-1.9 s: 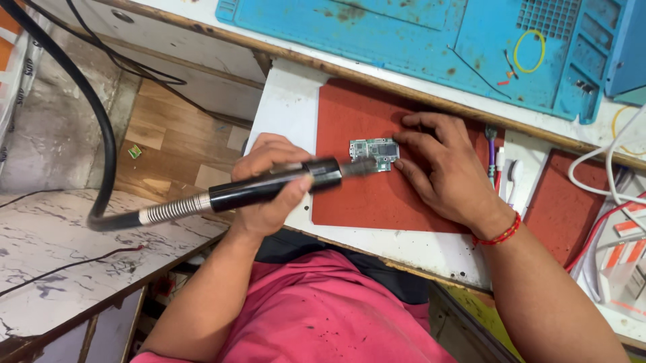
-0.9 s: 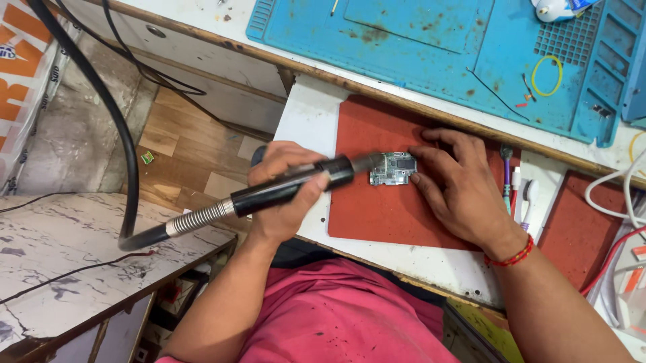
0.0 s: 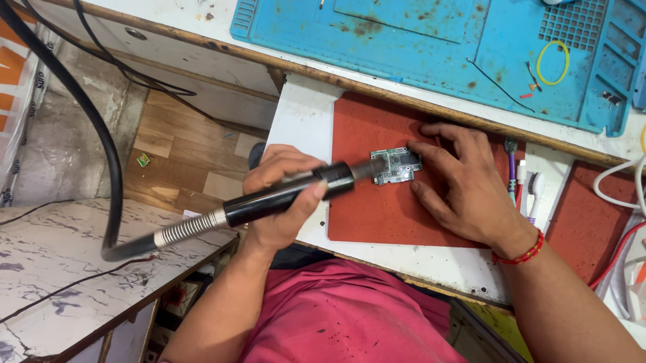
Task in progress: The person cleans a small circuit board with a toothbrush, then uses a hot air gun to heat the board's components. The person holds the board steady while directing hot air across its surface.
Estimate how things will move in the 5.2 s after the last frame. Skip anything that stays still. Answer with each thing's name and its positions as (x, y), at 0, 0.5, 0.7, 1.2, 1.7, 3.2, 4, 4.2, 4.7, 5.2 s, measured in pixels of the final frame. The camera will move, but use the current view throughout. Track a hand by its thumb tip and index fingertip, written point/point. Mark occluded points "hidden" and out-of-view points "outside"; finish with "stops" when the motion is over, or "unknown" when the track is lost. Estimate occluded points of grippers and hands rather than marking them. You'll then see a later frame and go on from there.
black hot air gun: (290, 196) (297, 206) (298, 204) (304, 212) (298, 210) (282, 189) (299, 208) (293, 201) stops
left hand: (325, 186)/(316, 170) (337, 208)/(331, 183) (337, 206)/(329, 179) (342, 214)/(336, 185) (336, 210)/(327, 184) (316, 174)/(306, 159) (337, 213)/(331, 186) (330, 200)/(322, 178) (331, 207)/(325, 184) (329, 200)/(324, 181)

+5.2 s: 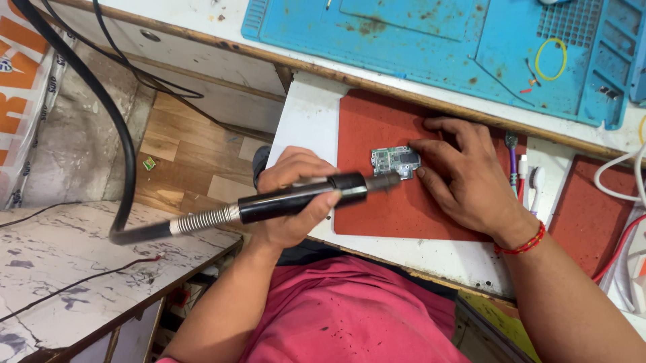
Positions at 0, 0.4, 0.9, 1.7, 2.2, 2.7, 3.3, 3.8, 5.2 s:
black hot air gun: (302, 199) (294, 193) (300, 200) (288, 186) (290, 188) (298, 191) (298, 191) (301, 188) (287, 190)
left hand: (336, 196)/(331, 177) (327, 187)/(320, 171) (334, 195)/(329, 179) (321, 171)/(311, 159) (321, 176)/(316, 162) (333, 183)/(326, 167) (329, 180)/(321, 165) (335, 179)/(325, 159) (320, 177)/(312, 163)

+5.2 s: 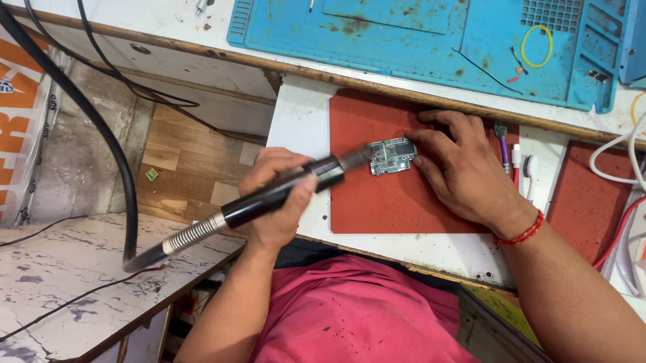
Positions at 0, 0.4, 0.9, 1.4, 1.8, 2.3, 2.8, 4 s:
small green circuit board: (392, 156) (393, 159) (397, 154) (394, 156) (392, 161) (391, 165) (386, 169) (392, 158)
left hand: (314, 178)/(306, 165) (321, 177)/(310, 165) (317, 176)/(309, 164) (323, 190)/(314, 174) (314, 172)/(303, 159) (322, 175)/(310, 158) (325, 173)/(314, 159) (316, 171)/(305, 160)
right hand: (416, 163)/(410, 133) (416, 169)/(405, 132) (408, 175)/(406, 134) (416, 174)/(404, 136) (415, 176)/(402, 143) (416, 169)/(408, 142) (411, 172)/(407, 144) (415, 164)/(415, 135)

